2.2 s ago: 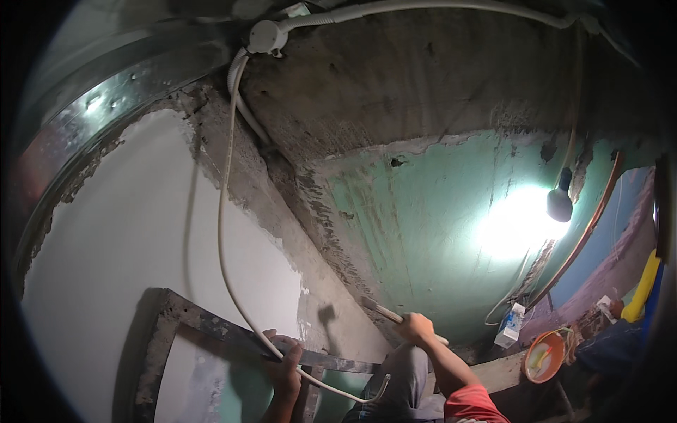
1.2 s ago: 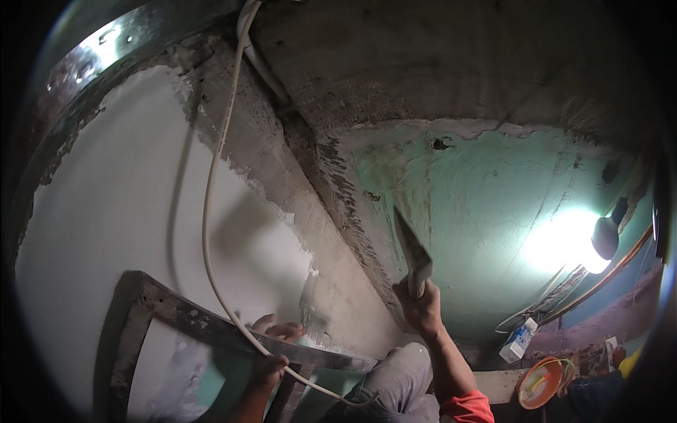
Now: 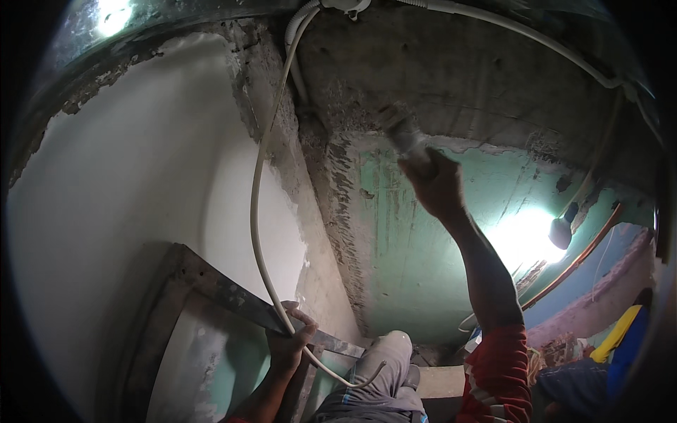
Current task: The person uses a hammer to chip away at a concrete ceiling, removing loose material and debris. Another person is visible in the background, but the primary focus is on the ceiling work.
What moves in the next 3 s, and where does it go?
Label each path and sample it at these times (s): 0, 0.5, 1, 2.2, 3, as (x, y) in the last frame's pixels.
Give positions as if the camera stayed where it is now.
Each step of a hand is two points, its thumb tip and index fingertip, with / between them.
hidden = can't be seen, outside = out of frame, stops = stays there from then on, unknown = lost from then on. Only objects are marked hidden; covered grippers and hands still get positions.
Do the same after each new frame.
wooden-handled chipping hammer: (413, 148) (427, 131) (422, 125) (424, 172) (477, 94)
right hand: (407, 165)/(416, 164) (416, 149)/(426, 151) (413, 152)/(427, 154) (436, 181)/(438, 174) (468, 112)/(473, 107)

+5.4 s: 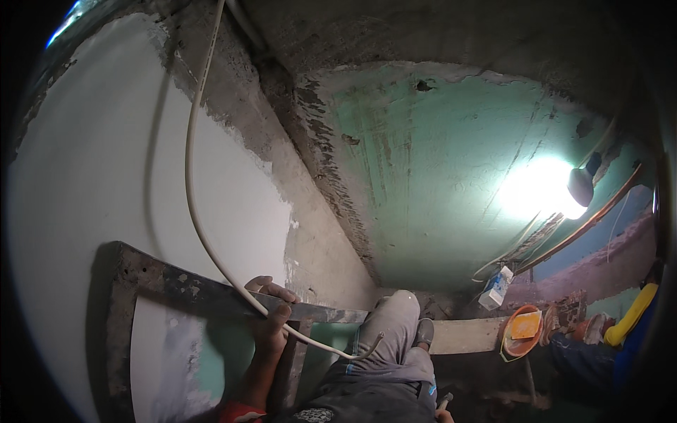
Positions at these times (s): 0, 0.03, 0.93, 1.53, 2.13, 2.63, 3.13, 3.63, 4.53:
wooden-handled chipping hammer: (444, 403) (443, 405) (438, 342) (448, 332) (446, 337) (473, 372) (496, 371) (436, 286) (381, 297)
left hand: (287, 307)/(268, 277) (288, 307)/(268, 277) (283, 311)/(266, 278) (286, 315)/(263, 274) (285, 314)/(261, 274) (282, 312)/(263, 274) (262, 307)/(253, 275) (267, 300)/(258, 273) (272, 300)/(259, 269)
right hand: (433, 408)/(436, 411) (432, 408)/(434, 411) (429, 355)/(433, 357) (437, 348)/(441, 350) (478, 327)/(465, 345) (502, 375)/(483, 387) (498, 388)/(470, 400) (416, 289)/(414, 287) (367, 310)/(368, 315)

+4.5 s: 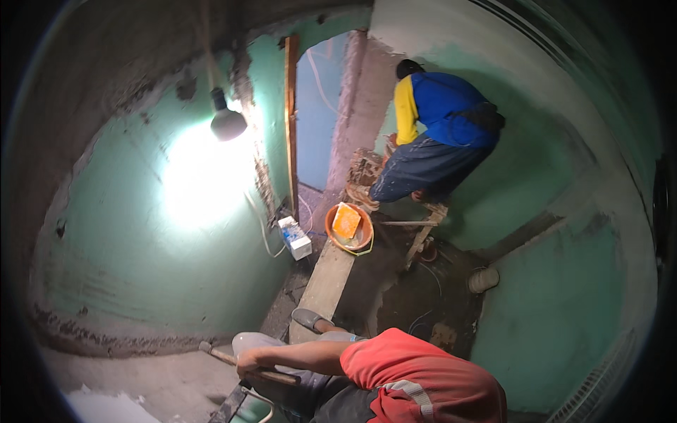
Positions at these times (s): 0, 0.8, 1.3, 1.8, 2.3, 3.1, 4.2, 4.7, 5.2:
wooden-handled chipping hammer: (233, 360) (238, 359) (235, 359) (238, 360) (228, 348) (145, 236) (92, 234) (93, 236) (82, 234)
right hand: (241, 376)/(247, 378) (242, 374)/(245, 374) (241, 373)/(247, 375) (241, 373)/(247, 374) (236, 368)/(243, 366) (162, 259)/(166, 277) (98, 260)/(110, 262) (99, 259)/(111, 260) (96, 251)/(105, 253)

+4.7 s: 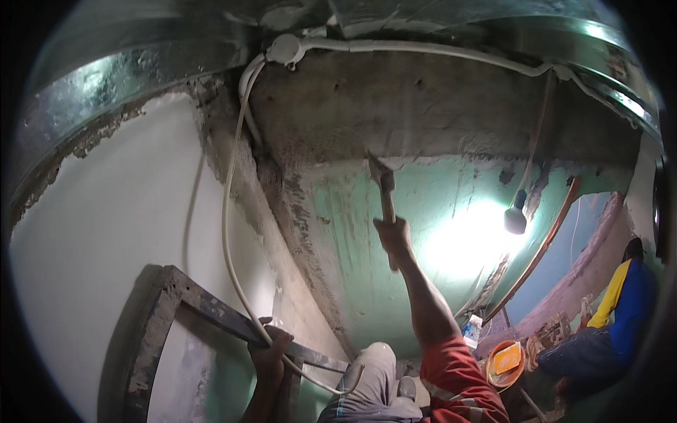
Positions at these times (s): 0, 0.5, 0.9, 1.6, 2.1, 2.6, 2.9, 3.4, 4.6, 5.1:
wooden-handled chipping hammer: (387, 201) (382, 192) (434, 224) (379, 184) (375, 181) (392, 189) (371, 208) (402, 218) (409, 201) (399, 205)
right hand: (378, 215)/(384, 224) (383, 210)/(385, 217) (382, 196)/(388, 203) (373, 205)/(381, 209) (370, 203)/(377, 208) (373, 204)/(379, 210) (365, 221)/(371, 224) (393, 235)/(398, 241) (393, 215)/(401, 221) (397, 223)/(407, 230)

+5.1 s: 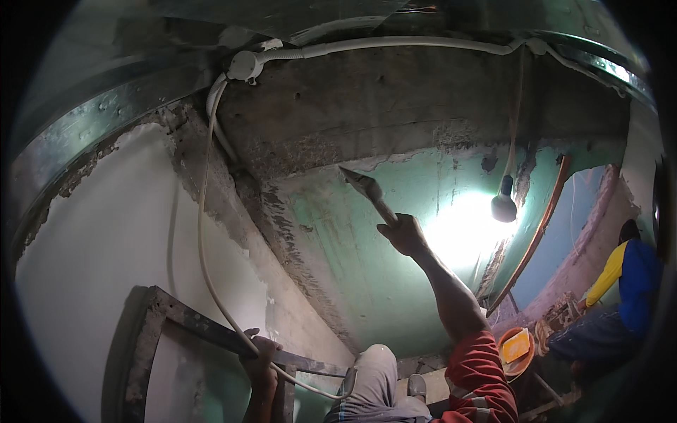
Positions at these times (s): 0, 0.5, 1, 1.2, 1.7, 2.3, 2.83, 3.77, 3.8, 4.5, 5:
wooden-handled chipping hammer: (381, 206) (368, 190) (380, 180) (384, 185) (370, 202) (372, 230) (384, 185) (421, 186) (431, 183) (476, 204) (396, 209)
right hand: (380, 225)/(392, 230) (370, 211)/(377, 213) (373, 198)/(384, 202) (375, 204)/(385, 213) (375, 220)/(385, 220) (379, 244)/(387, 242) (383, 207)/(389, 211) (380, 200)/(389, 210) (380, 189)/(387, 200) (417, 193)/(420, 203) (388, 223)/(401, 227)

